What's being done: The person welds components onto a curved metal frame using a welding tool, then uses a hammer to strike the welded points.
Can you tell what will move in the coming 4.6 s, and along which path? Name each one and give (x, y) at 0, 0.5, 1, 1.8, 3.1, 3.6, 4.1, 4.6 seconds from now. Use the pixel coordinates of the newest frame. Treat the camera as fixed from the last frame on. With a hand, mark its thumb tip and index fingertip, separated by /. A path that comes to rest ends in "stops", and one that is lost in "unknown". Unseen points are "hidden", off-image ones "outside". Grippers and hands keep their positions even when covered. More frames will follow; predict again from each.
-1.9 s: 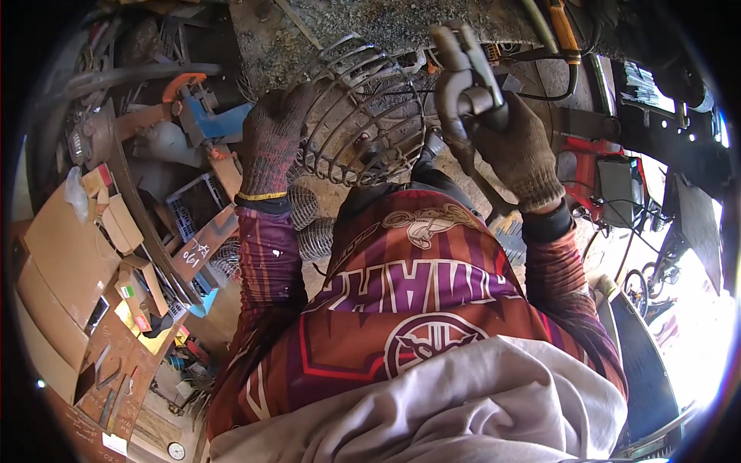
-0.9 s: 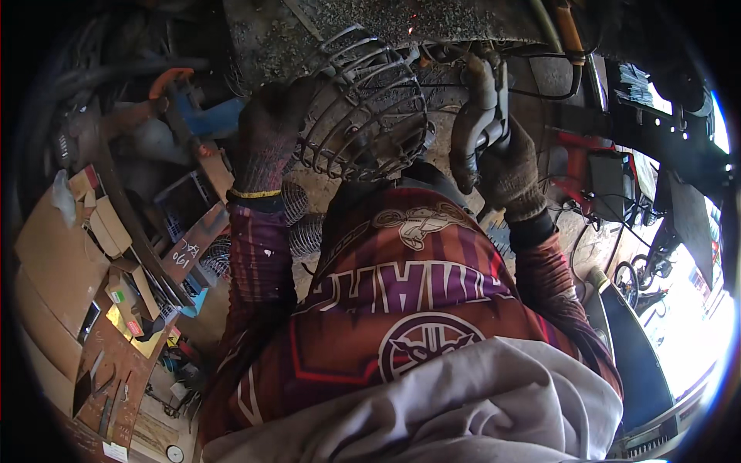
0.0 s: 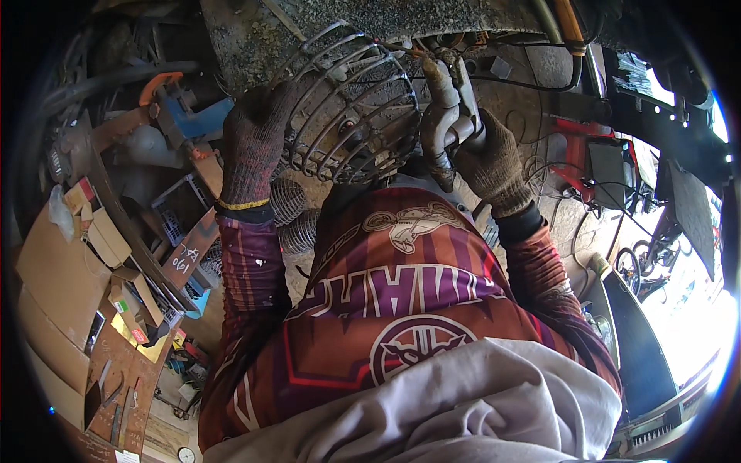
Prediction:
welding electrode holder: (447, 106) (451, 107) (451, 109) (462, 103) (450, 109) (446, 112) (471, 90) (487, 85)
right hand: (453, 148)/(456, 119) (453, 150)/(458, 118) (456, 148)/(457, 122) (453, 149)/(455, 123) (453, 150)/(456, 120) (453, 151)/(452, 120) (462, 131)/(467, 109) (485, 124)/(483, 109)

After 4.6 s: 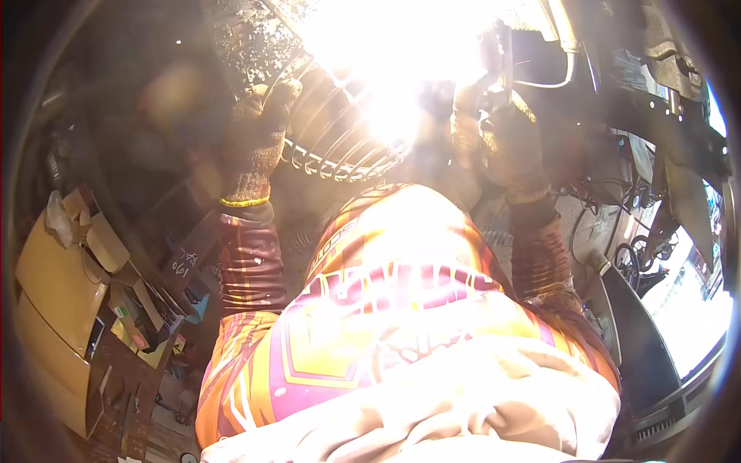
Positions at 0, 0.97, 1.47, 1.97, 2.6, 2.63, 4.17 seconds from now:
curved metal wire frame: (347, 113) (350, 105) (349, 108) (350, 105) (354, 103) (355, 103) (354, 96)
welding electrode holder: (484, 83) (443, 111) (442, 110) (440, 111) (449, 108) stops
left hand: (291, 94)/(284, 83) (289, 87)/(282, 98) (292, 85)/(287, 93) (291, 94)/(289, 87) (295, 88)/(291, 88) (296, 87)/(292, 89) (295, 102)/(283, 99)
right hand: (482, 122)/(480, 107) (445, 147)/(450, 118) (433, 144)/(436, 122) (434, 137)/(433, 127) (443, 143)/(453, 114) stops

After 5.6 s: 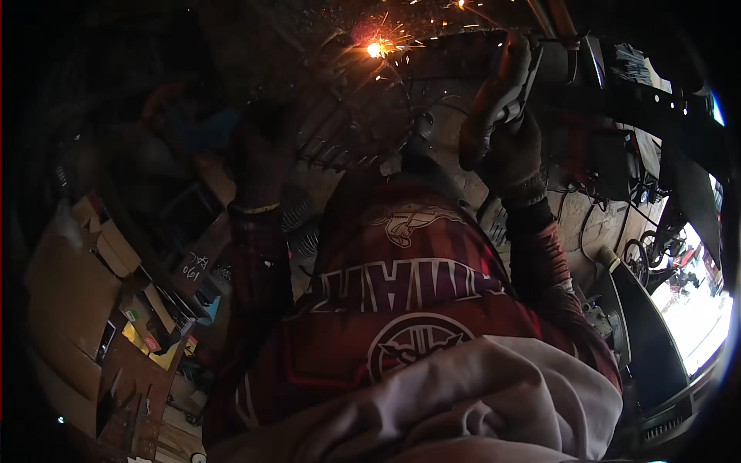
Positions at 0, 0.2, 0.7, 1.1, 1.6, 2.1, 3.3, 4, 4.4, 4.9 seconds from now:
curved metal wire frame: (353, 102) (353, 104) (337, 94) (340, 89) (349, 91) (307, 86) (260, 139) (245, 145) (288, 108) (318, 104)
welding electrode holder: (502, 90) (512, 92) (602, 109) (664, 155) (686, 160) hidden hidden hidden hidden hidden
metal chipping hammer: outside outside outside outside outside outside outside outside (441, 40) (382, 52)
left hand: (298, 106)/(284, 107) (291, 103)/(282, 107) (219, 113)/(231, 124) (241, 110)/(242, 122) (244, 119)/(238, 114) (215, 102)/(205, 75) (203, 172)/(209, 180) (194, 160)/(201, 177) (236, 103)/(235, 108) (250, 79)/(243, 94)
right hand: (484, 127)/(490, 102) (492, 125)/(496, 103) (576, 129)/(587, 109) (638, 143)/(636, 135) (695, 169)/(689, 155) unknown

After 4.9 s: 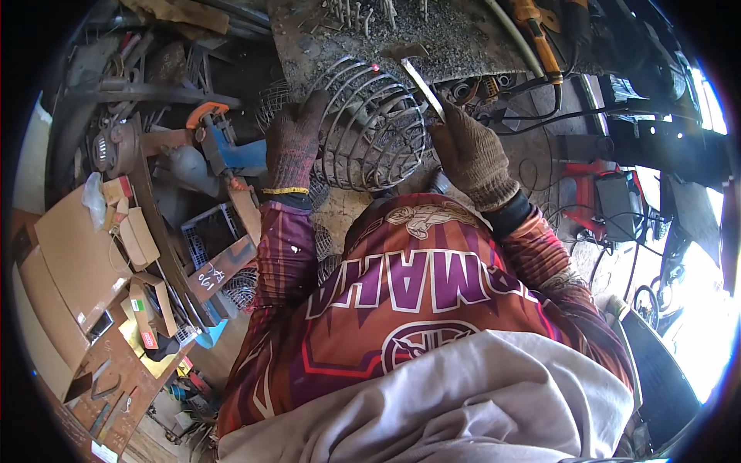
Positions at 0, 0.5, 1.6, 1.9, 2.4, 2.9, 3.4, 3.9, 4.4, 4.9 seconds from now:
curved metal wire frame: (368, 125) (365, 125) (366, 124) (367, 123) (366, 123) (370, 118) (372, 119) (373, 122) (345, 119) (335, 123)
metal chipping hammer: (421, 84) (406, 82) (403, 75) (404, 74) (397, 79) (418, 75) (414, 79) (407, 88) (475, 80) (477, 81)
left hand: (323, 94)/(307, 110) (325, 102)/(312, 105) (324, 98)/(312, 114) (324, 97)/(312, 115) (322, 104)/(312, 119) (323, 110)/(316, 116) (327, 117)/(316, 121) (326, 112)/(318, 122) (265, 150)/(276, 150) (237, 152)/(258, 147)
right hand: (437, 130)/(437, 104) (421, 122)/(425, 102) (423, 117)/(427, 96) (428, 119)/(432, 99) (421, 122)/(426, 98) (430, 128)/(433, 109) (428, 134)/(430, 104) (427, 131)/(433, 108) (468, 121)/(468, 113) (469, 118)/(468, 111)

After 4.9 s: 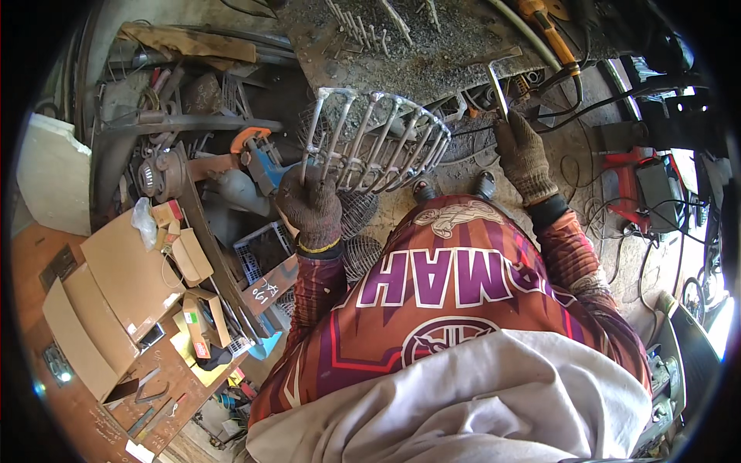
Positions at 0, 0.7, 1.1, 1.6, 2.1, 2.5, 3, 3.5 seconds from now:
curved metal wire frame: (375, 141) (371, 94) (400, 71) (428, 44) (393, 39) (402, 43) (422, 44) (434, 35)
metal chipping hammer: (498, 87) (496, 48) (508, 59) stops
left hand: (288, 174)/(306, 168) (307, 113)/(276, 128) (290, 92)/(272, 107) (357, 24)/(325, 42) (390, 4)/(355, 1) outside (418, 5)/outside (458, 71)/(439, 56)
right hand: (498, 123)/(496, 116) (494, 77)/(501, 58) (499, 85)/(500, 64) (504, 92)/(502, 69) (594, 59)/(602, 49) (570, 2)/(584, 6) outside outside

